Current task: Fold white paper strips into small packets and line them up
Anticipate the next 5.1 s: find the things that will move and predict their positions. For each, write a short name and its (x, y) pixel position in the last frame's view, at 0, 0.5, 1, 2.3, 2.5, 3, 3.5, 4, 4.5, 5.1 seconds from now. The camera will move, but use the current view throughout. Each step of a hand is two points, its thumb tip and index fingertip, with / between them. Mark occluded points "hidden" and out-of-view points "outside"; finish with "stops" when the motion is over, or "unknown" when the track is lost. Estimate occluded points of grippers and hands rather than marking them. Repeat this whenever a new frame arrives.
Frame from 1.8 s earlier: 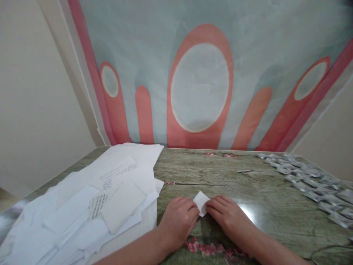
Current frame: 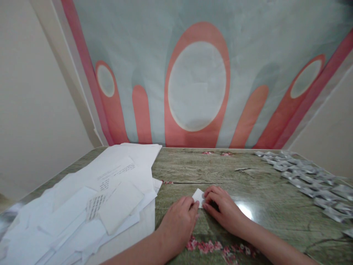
left hand: (196, 215)/(201, 206) (195, 209)/(200, 205) (197, 209)/(199, 211) (193, 202)/(194, 206) (192, 203)/(194, 206) (192, 204)/(197, 202) (193, 217)/(199, 202) (197, 219)/(198, 204) stops
right hand: (206, 205)/(207, 208) (208, 205)/(208, 208) (207, 205)/(207, 207) (222, 211)/(201, 205) (223, 213)/(200, 206) (214, 213)/(199, 206) stops

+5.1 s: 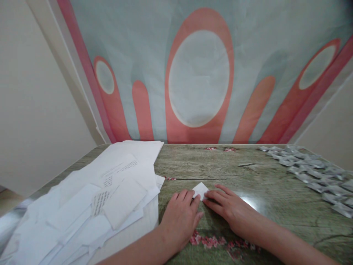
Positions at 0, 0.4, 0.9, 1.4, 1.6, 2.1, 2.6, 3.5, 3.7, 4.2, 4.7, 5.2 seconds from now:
left hand: (202, 215)/(203, 199) (202, 214)/(203, 198) (200, 211)/(201, 196) (198, 210)/(200, 194) (196, 209)/(196, 192) (197, 207)/(197, 191) (204, 215)/(203, 198) (204, 217)/(205, 201) (204, 217)/(205, 201) (204, 219)/(206, 200) (205, 220)/(207, 201) (206, 220)/(208, 198)
right hand: (218, 210)/(202, 203) (215, 210)/(202, 203) (212, 211)/(200, 199) (211, 210)/(200, 198) (211, 211)/(200, 199) (211, 210)/(201, 199) (216, 202)/(209, 198) (214, 205)/(209, 202) (215, 203)/(208, 201) (213, 205)/(207, 201) (213, 201)/(210, 202) (212, 194)/(214, 198)

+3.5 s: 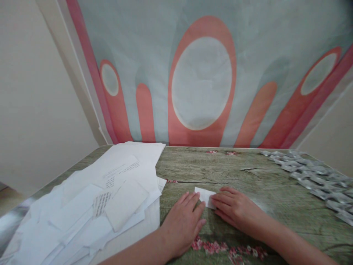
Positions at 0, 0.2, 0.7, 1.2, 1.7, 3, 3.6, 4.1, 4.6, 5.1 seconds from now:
left hand: (206, 221)/(207, 204) (206, 221)/(207, 205) (206, 223)/(208, 204) (207, 224)/(209, 205) (208, 225)/(210, 202) (213, 233)/(214, 207) (214, 235)/(213, 207) (214, 234)/(212, 205) (214, 230)/(213, 204) (214, 229)/(213, 206)
right hand: (216, 209)/(211, 206) (217, 207)/(210, 204) (215, 209)/(208, 205) (215, 205)/(212, 206) (214, 198)/(216, 202) (214, 197)/(216, 201) (213, 197)/(215, 201) (214, 197)/(216, 200) (214, 199)/(215, 190) (219, 195)/(220, 183)

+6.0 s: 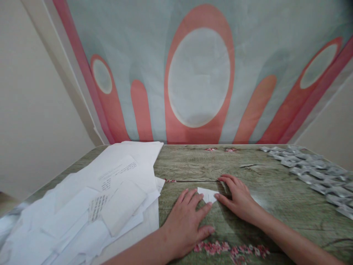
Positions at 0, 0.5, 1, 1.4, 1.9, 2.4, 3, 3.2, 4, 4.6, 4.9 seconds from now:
small folded white paper: (208, 195) (206, 199) (205, 203) (206, 205) stops
left hand: (216, 232)/(214, 205) (203, 211)/(208, 202) (202, 213)/(203, 211) (206, 219)/(207, 219) (205, 219)/(207, 220) (205, 219)/(207, 219) (205, 219)/(207, 220) (205, 219)/(207, 220) (204, 220)/(206, 220) (205, 217)/(206, 217) (206, 216)/(207, 216)
right hand: (218, 194)/(219, 181) (218, 206)/(211, 205) (217, 213)/(207, 208) (214, 210)/(205, 210) (214, 212)/(206, 209) (215, 214)/(206, 209) (213, 213)/(206, 209) (214, 214)/(206, 210) stops

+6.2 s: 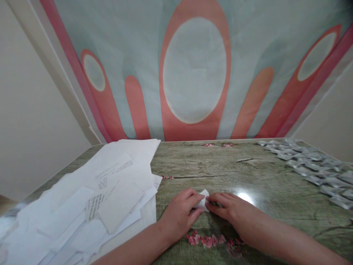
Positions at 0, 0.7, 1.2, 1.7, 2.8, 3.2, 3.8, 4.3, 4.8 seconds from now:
left hand: (201, 212)/(207, 201) (201, 211)/(208, 201) (204, 215)/(204, 215) (202, 209)/(202, 213) (201, 207)/(201, 208) (202, 207)/(200, 208) (202, 208)/(203, 202) stops
right hand: (232, 226)/(203, 207) (232, 226)/(203, 206) (233, 227)/(204, 207) (235, 228)/(205, 207) (234, 229)/(205, 208) (239, 232)/(206, 209) (244, 235)/(206, 213) (233, 231)/(205, 213) (239, 233)/(205, 213)

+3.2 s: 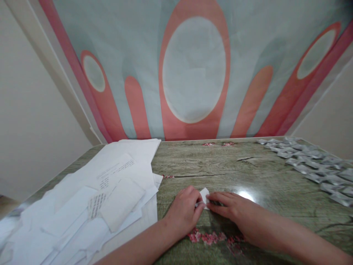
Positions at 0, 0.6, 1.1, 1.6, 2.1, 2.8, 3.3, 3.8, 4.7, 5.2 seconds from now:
left hand: (202, 205)/(201, 206) (203, 206)/(204, 200) (203, 206)/(204, 199) (203, 206)/(204, 199) (204, 206)/(203, 195) (206, 206)/(203, 195) (200, 202)/(201, 190) (198, 198)/(196, 193) (199, 202)/(196, 193) (199, 203)/(196, 193)
right hand: (240, 229)/(207, 207) (244, 232)/(206, 211) (234, 228)/(206, 211) (239, 230)/(206, 211) (230, 230)/(205, 212) (226, 233)/(205, 213) (220, 233)/(204, 210) (212, 223)/(204, 210) (215, 209)/(203, 206) (212, 198)/(209, 194)

